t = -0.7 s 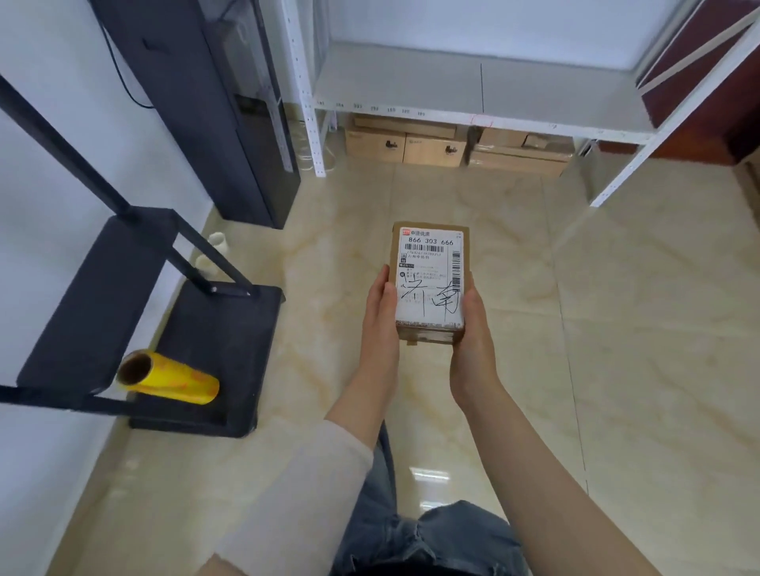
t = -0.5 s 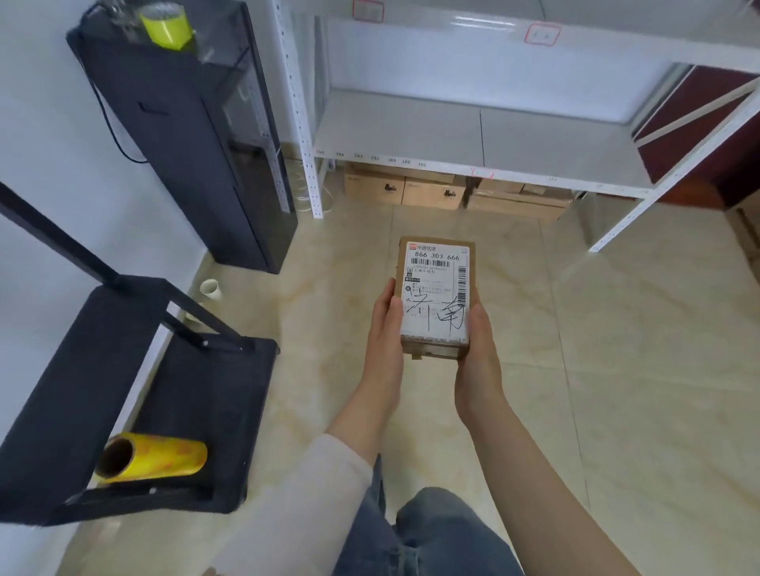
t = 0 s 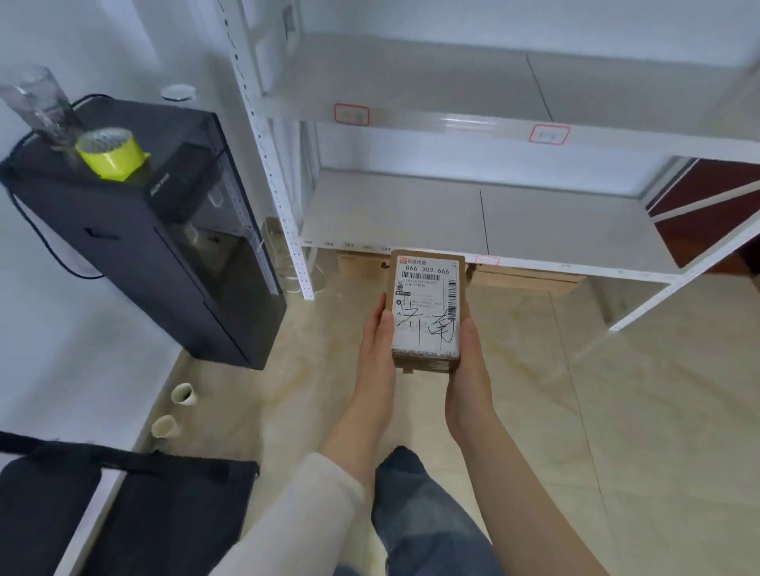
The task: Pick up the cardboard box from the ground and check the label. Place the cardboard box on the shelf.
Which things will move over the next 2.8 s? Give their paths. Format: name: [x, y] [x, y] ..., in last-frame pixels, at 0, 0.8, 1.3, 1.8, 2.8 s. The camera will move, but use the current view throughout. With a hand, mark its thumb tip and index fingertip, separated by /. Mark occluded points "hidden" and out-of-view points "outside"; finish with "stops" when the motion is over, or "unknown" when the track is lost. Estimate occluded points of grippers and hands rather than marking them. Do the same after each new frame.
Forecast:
small cardboard box with white shipping label: [426, 310] [374, 65] [356, 56] [358, 68] [361, 60]
left hand: [389, 310]/[391, 293] [351, 53]/[352, 54] [338, 48]/[339, 53] [341, 55]/[341, 67] [355, 80]/[340, 57]
right hand: [463, 318]/[453, 297] [378, 64]/[394, 61] [358, 55]/[373, 59] [362, 67]/[371, 71] [362, 80]/[382, 59]

